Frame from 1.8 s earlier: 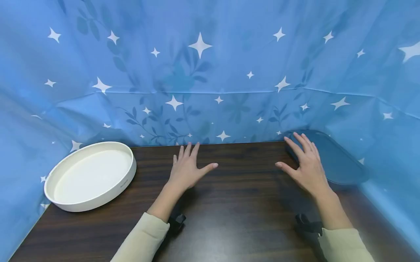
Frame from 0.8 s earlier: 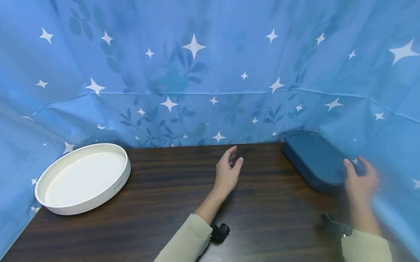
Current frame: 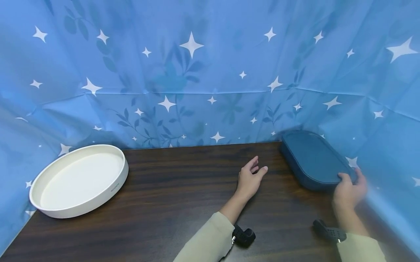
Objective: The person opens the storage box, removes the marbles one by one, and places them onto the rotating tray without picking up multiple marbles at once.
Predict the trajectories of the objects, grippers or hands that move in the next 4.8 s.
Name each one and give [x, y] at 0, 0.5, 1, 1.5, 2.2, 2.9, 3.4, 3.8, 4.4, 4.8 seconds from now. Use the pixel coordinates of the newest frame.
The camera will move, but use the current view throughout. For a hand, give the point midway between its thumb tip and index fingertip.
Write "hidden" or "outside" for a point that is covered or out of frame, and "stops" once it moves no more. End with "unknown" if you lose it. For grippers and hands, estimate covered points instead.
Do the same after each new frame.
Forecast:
dark blue storage box: [315, 166] [310, 165] [300, 164] [283, 165] [258, 167] [226, 167] [212, 167] stops
dark blue box lid: [317, 156] [312, 157] [302, 156] [285, 157] [259, 158] [227, 159] [213, 159] stops
left hand: [266, 161] [283, 161] [287, 163] [270, 165] [244, 169] [211, 173] [196, 175] [196, 175] [196, 174] [189, 167]
right hand: [355, 171] [349, 171] [335, 170] [317, 171] [288, 170] [254, 169] [239, 169] [229, 168] [211, 183] [211, 183]

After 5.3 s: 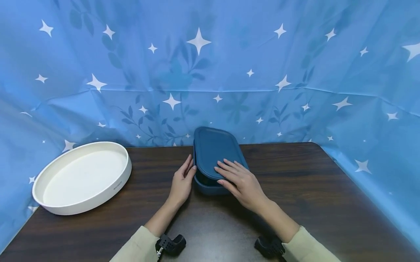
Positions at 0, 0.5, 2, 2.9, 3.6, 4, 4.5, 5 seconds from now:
dark blue box lid: [220, 154] [231, 145] [251, 149] [258, 154] [260, 163] stops
right hand: [220, 176] [241, 162] [270, 154] [282, 155] [284, 169] [284, 173] [281, 171] [263, 158]

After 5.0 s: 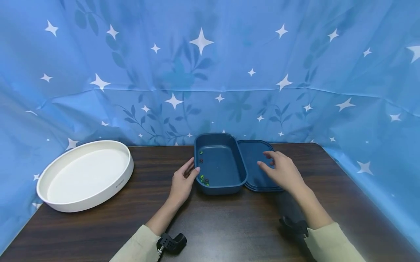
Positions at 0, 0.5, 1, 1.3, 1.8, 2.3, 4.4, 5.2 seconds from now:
white round rotating tray: [85, 175] [85, 175] [85, 175] [85, 175] [85, 175] [85, 175] [103, 174] [137, 170]
left hand: [199, 162] [200, 163] [200, 162] [190, 162] [171, 151] [126, 151] [57, 181] [98, 169]
right hand: [265, 159] [247, 153] [245, 157] [245, 158] [246, 158] [246, 157] [252, 155] [251, 153]

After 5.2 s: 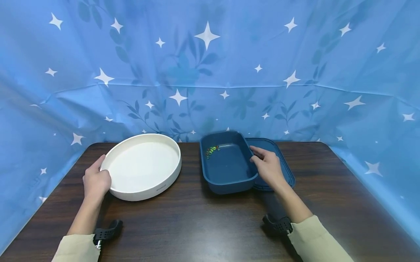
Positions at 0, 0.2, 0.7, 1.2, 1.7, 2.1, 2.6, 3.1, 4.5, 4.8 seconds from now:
white round rotating tray: [140, 167] [146, 166] [154, 167] [159, 166] stops
left hand: [102, 165] [109, 163] [119, 159] [126, 160] stops
right hand: [256, 151] [256, 152] [254, 153] [252, 155] [252, 156] [252, 156] [252, 150] [232, 141] [214, 148] [214, 150]

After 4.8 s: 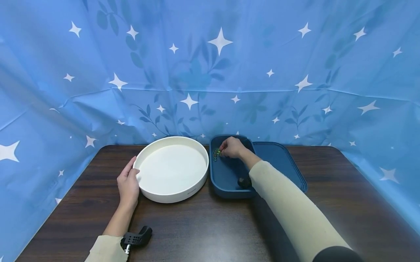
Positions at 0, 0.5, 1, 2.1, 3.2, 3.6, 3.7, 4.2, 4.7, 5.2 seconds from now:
small green glass marble: [220, 151] [221, 148] [217, 141] [168, 165] [168, 174] stops
small green glass marble: hidden hidden hidden hidden hidden hidden hidden hidden [217, 154] [210, 137]
right hand: [224, 153] [224, 149] [218, 140] [174, 162] [191, 146] [218, 141] [221, 143] [221, 152] [221, 154] [212, 138]

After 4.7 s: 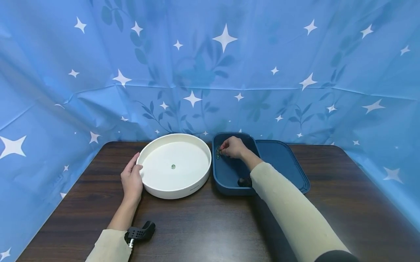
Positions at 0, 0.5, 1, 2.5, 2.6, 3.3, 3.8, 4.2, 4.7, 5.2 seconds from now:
small green glass marble: [220, 152] [213, 135] [186, 144] [174, 165] stops
right hand: [224, 151] [215, 136] [189, 145] [203, 138] [211, 137] [223, 148] [222, 150] [225, 151] [222, 159] [222, 159]

